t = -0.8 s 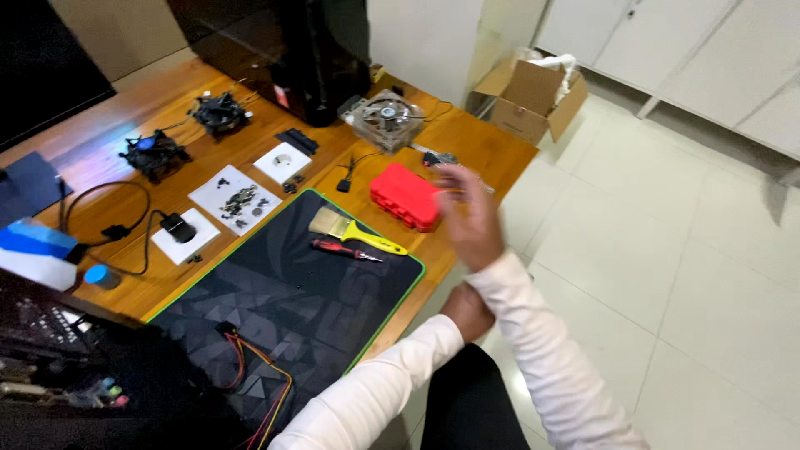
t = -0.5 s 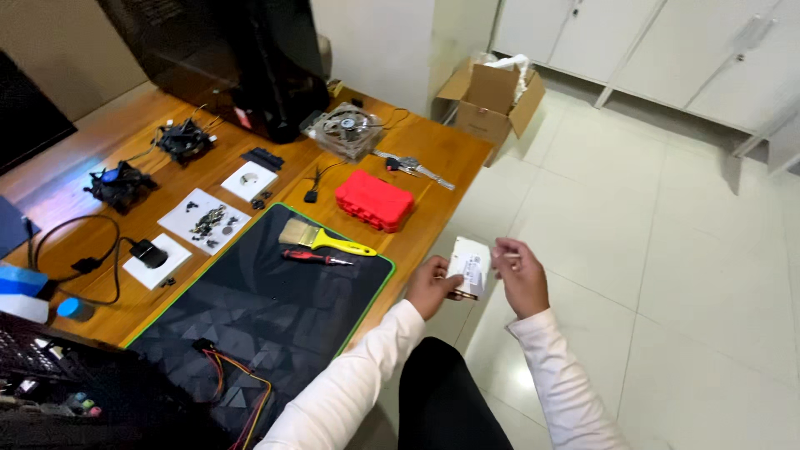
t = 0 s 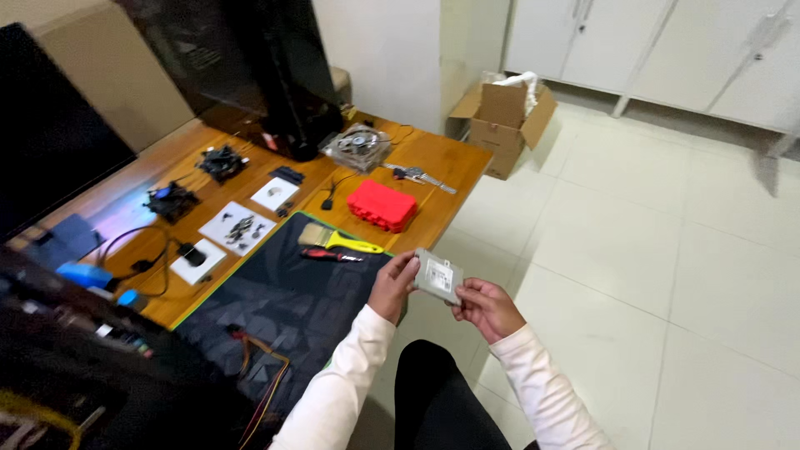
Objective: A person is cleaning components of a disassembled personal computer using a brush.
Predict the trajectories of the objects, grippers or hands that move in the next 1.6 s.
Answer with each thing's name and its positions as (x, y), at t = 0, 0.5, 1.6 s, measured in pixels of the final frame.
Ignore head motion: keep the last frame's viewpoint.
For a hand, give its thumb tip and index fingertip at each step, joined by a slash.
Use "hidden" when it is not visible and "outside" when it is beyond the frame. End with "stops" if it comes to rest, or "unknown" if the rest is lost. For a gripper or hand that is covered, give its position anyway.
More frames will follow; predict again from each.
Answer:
silver 2.5-inch SSD with white label: (438, 276) (353, 315) outside
left hand: (422, 262)/(419, 253) (373, 353)/(340, 305) outside
right hand: (456, 291)/(456, 290) (368, 339)/(371, 343) (326, 319)/(329, 323)

